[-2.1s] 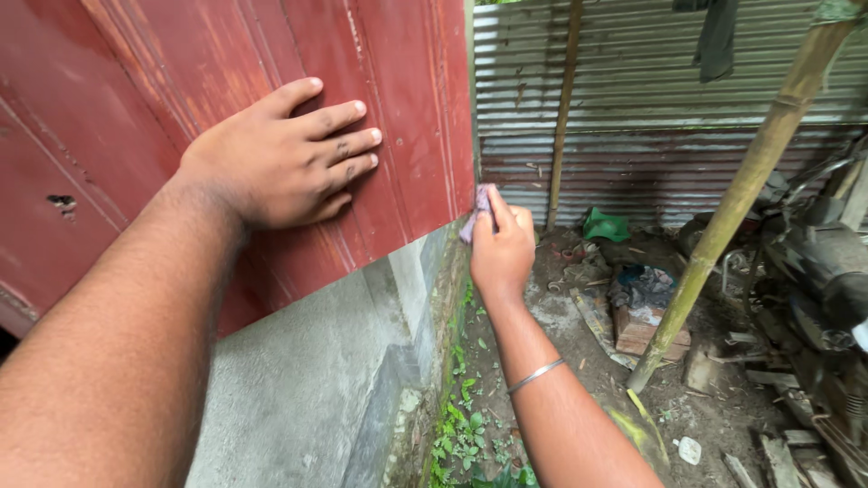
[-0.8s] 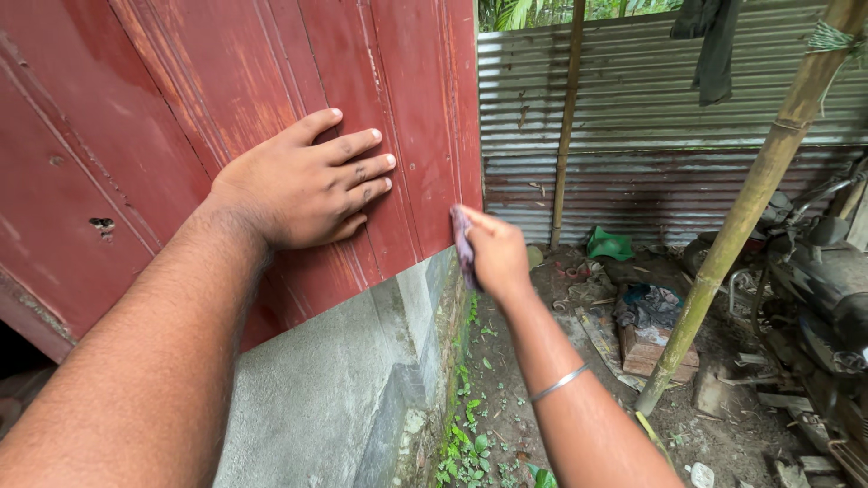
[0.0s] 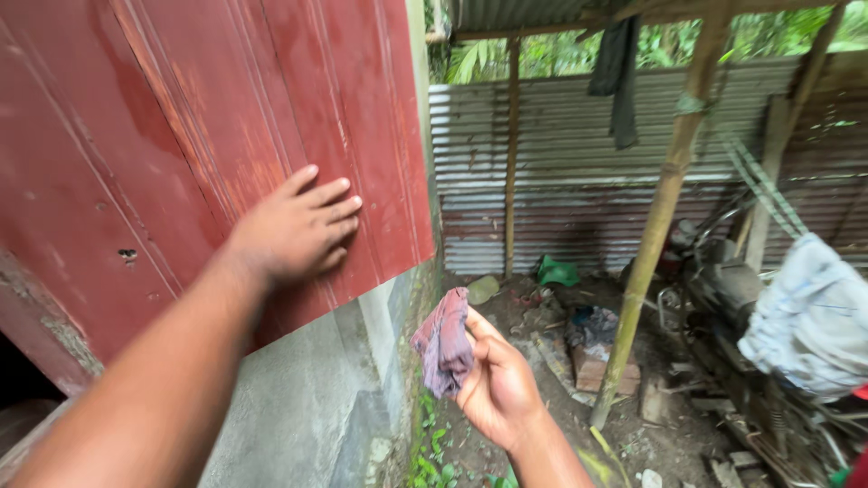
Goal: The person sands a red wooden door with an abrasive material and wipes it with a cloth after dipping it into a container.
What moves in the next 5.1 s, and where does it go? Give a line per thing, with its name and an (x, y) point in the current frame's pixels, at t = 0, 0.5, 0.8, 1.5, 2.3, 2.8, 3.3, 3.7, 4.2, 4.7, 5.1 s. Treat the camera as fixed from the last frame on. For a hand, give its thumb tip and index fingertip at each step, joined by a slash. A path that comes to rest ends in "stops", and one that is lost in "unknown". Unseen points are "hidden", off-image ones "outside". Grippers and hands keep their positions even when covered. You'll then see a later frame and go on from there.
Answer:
purple checked cloth: (445, 342) (444, 399) (303, 439) hidden hidden hidden hidden hidden hidden hidden hidden
left hand: (340, 248)/(351, 221) (422, 368)/(433, 357) (271, 399)/(277, 409) unknown
right hand: (469, 342)/(447, 298) (456, 366)/(433, 355) (346, 400)/(304, 411) unknown

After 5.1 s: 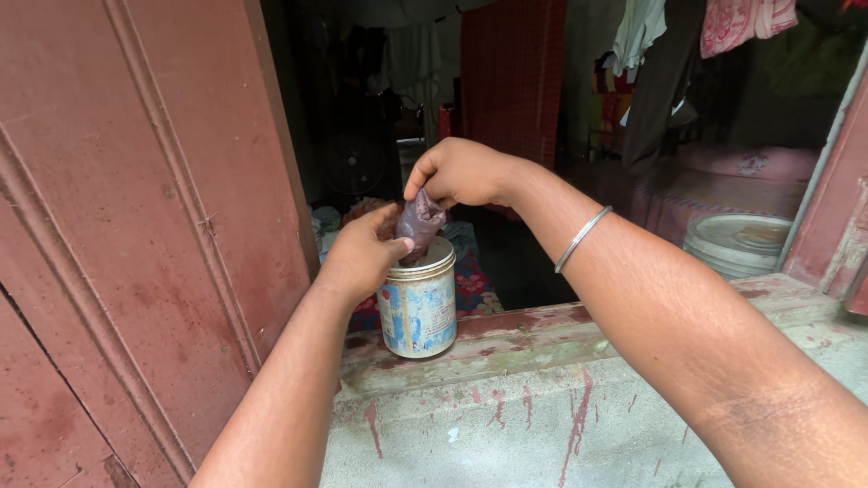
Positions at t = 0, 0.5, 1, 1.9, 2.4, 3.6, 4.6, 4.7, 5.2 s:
purple checked cloth: (419, 224) (407, 216) (408, 220) (409, 210) (406, 206) (439, 195) outside outside outside
left hand: (410, 244)/(403, 207) (398, 228)/(394, 220) (392, 224)/(394, 212) (423, 218)/(412, 180) (418, 219)/(411, 183) (461, 209)/(449, 173) outside outside outside
right hand: (429, 198)/(412, 199) (419, 215)/(408, 202) (418, 233)/(400, 206) (411, 246)/(407, 240) (412, 246)/(410, 221) (441, 244)/(435, 223) outside outside outside

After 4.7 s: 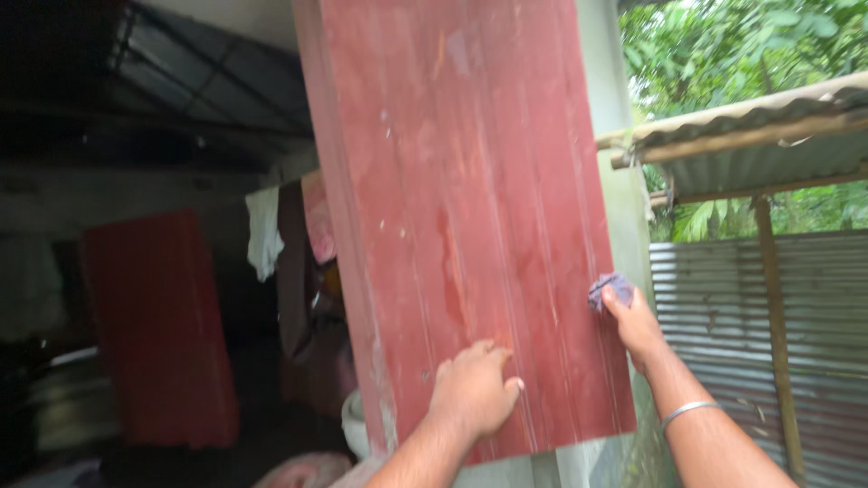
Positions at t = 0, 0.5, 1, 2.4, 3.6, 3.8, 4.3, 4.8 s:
purple checked cloth: (609, 290) (617, 325) (574, 375) (331, 404) (367, 262) (363, 252) (363, 230) (327, 235)
red wooden door panel: (468, 203) (472, 193) (430, 136) (349, 188) (340, 184) (345, 196) stops
left hand: (516, 386)/(503, 353) (487, 347)/(468, 312) (529, 253)/(472, 207) (221, 264)/(213, 274) (257, 262)/(246, 255) (291, 231)/(275, 246) (350, 233)/(345, 217) (289, 198)/(296, 218)
right hand: (605, 290)/(608, 286) (609, 327)/(620, 320) (551, 351)/(568, 337) (342, 378)/(334, 369) (379, 251)/(368, 227) (372, 238)/(372, 232) (381, 220)/(368, 230) (370, 231)/(345, 238)

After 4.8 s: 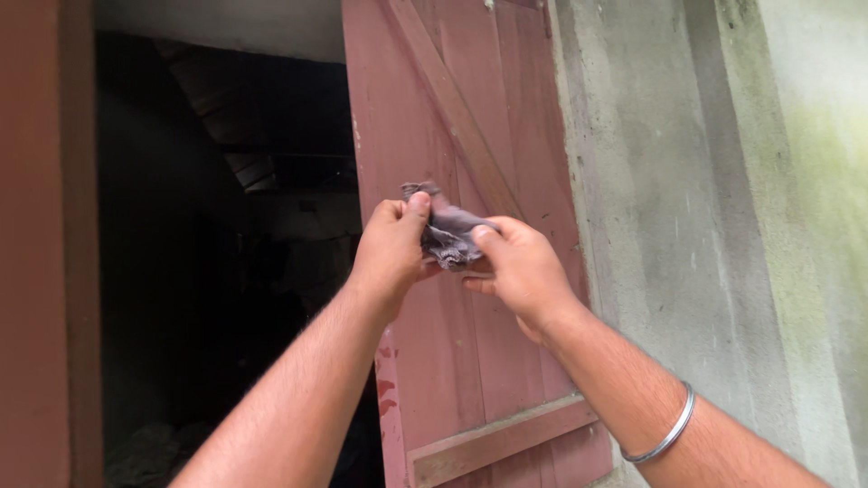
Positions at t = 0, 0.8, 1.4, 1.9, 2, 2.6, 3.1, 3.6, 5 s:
purple checked cloth: (446, 230) (414, 182) (471, 99) (436, 32) (432, 30) outside (406, 17) (410, 32) (417, 61)
red wooden door panel: (475, 210) (475, 210) (477, 198) (470, 193) (466, 194) (458, 177) (458, 170) (465, 181) (466, 185)
left hand: (416, 197)/(426, 216) (402, 147)/(403, 155) (395, 101)/(357, 89) (408, 102)/(357, 94) (408, 103)/(357, 93) (395, 91)/(363, 84) (390, 92)/(364, 82) (384, 86)/(360, 74) (375, 95)/(354, 80)
right hand: (481, 228)/(464, 235) (421, 180)/(416, 155) (480, 97)/(480, 88) (441, 45)/(447, 24) (439, 40)/(445, 20) (409, 2)/outside (416, 27)/(420, 26) (418, 37)/(416, 27) (420, 71)/(417, 56)

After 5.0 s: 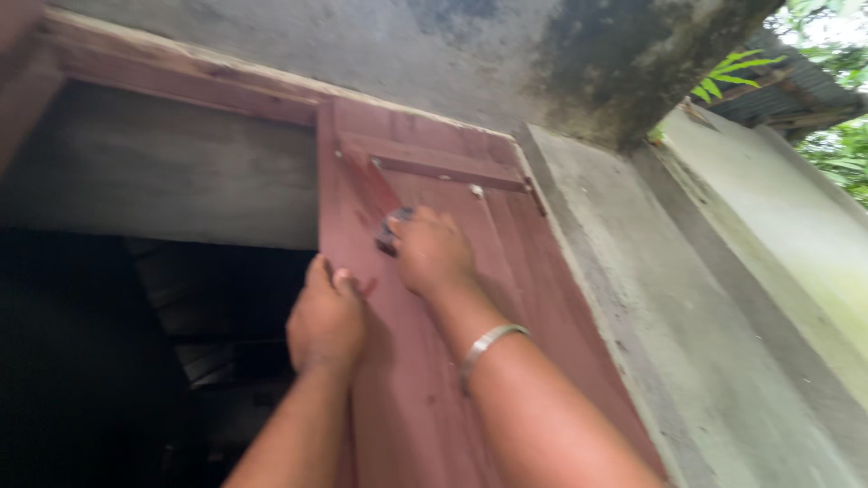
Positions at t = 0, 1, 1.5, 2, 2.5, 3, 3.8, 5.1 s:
purple checked cloth: (393, 230) (400, 250) (349, 230) (336, 217) (324, 204) (343, 267) (380, 273) (350, 237)
red wooden door panel: (475, 373) (459, 371) (472, 370) (469, 359) (468, 364) (462, 358) (469, 359) (460, 355)
left hand: (344, 271)/(318, 258) (339, 269)/(315, 260) (323, 270)/(332, 292) (317, 272)/(329, 295) (318, 272)/(328, 298) (317, 270)/(329, 293) (324, 272)/(329, 297) (327, 271)/(325, 298)
right hand: (398, 240)/(393, 226) (405, 259)/(401, 242) (353, 239)/(358, 233) (332, 181)/(337, 186) (335, 207)/(327, 196) (346, 274)/(341, 261) (390, 287)/(386, 273) (361, 241)/(358, 239)

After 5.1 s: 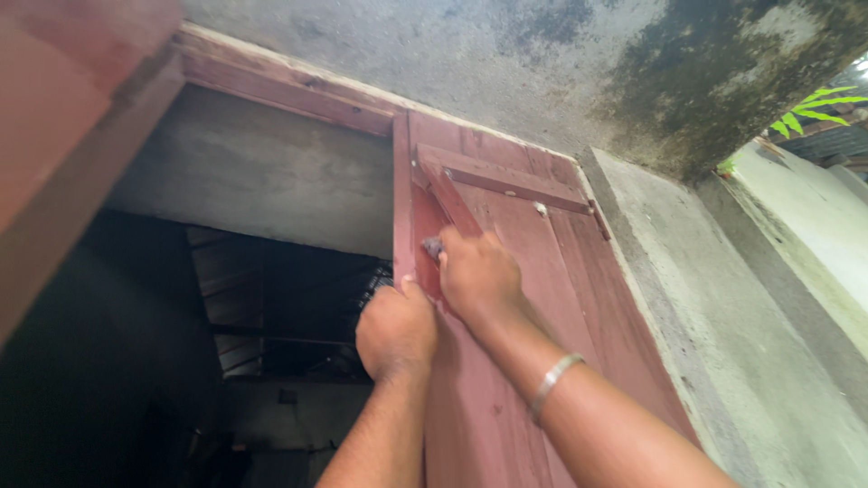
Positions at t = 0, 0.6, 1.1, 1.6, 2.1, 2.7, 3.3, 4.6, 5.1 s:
purple checked cloth: (433, 247) (403, 170) (444, 227) (488, 302) (525, 352) (502, 280) (504, 266) (565, 384) (497, 284)
red wooden door panel: (536, 380) (541, 379) (535, 385) (535, 388) (551, 397) (551, 405) (552, 403) (555, 407) (548, 402)
left hand: (409, 279)/(402, 304) (424, 271)/(413, 302) (424, 268)/(409, 296) (421, 275)/(401, 304) (410, 357)/(407, 381) (428, 374)/(412, 414) stops
right hand: (444, 253)/(439, 249) (410, 177)/(406, 173) (446, 238)/(455, 234) (504, 321)/(496, 314) (542, 365)/(523, 357) (517, 289)/(501, 273) (515, 273)/(500, 258) (582, 405)/(551, 382) (504, 305)/(499, 293)

